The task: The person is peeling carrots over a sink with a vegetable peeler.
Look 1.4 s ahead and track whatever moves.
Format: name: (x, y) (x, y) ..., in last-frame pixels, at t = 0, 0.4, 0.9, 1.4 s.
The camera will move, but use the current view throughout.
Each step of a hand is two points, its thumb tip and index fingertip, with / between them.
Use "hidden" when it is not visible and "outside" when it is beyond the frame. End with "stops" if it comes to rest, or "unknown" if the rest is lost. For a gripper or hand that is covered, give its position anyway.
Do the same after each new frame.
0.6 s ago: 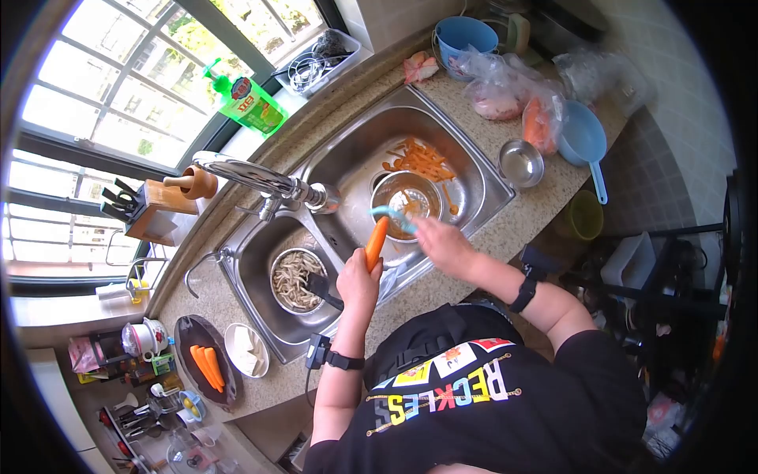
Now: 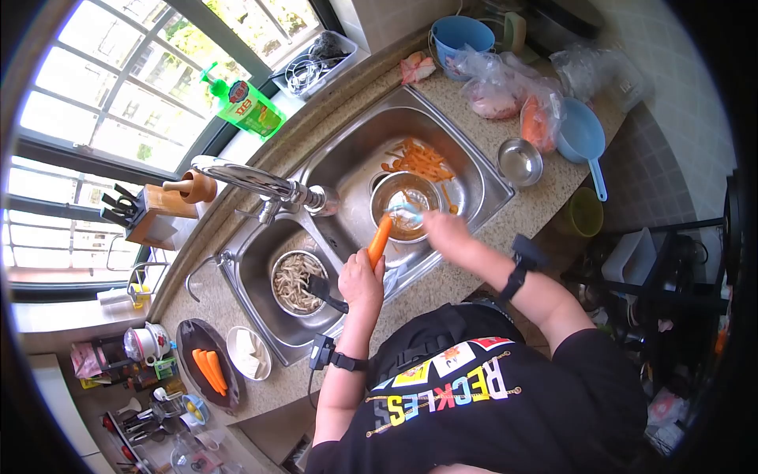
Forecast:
light blue vegetable peeler: (410, 214) (401, 199) (389, 232) (406, 208)
left hand: (381, 256)/(366, 252) (395, 260)/(383, 246) (388, 256)/(390, 253) (386, 259)/(380, 259)
right hand: (420, 227)/(423, 223) (395, 217)/(397, 217) (411, 229)/(417, 222) (418, 226)/(423, 218)

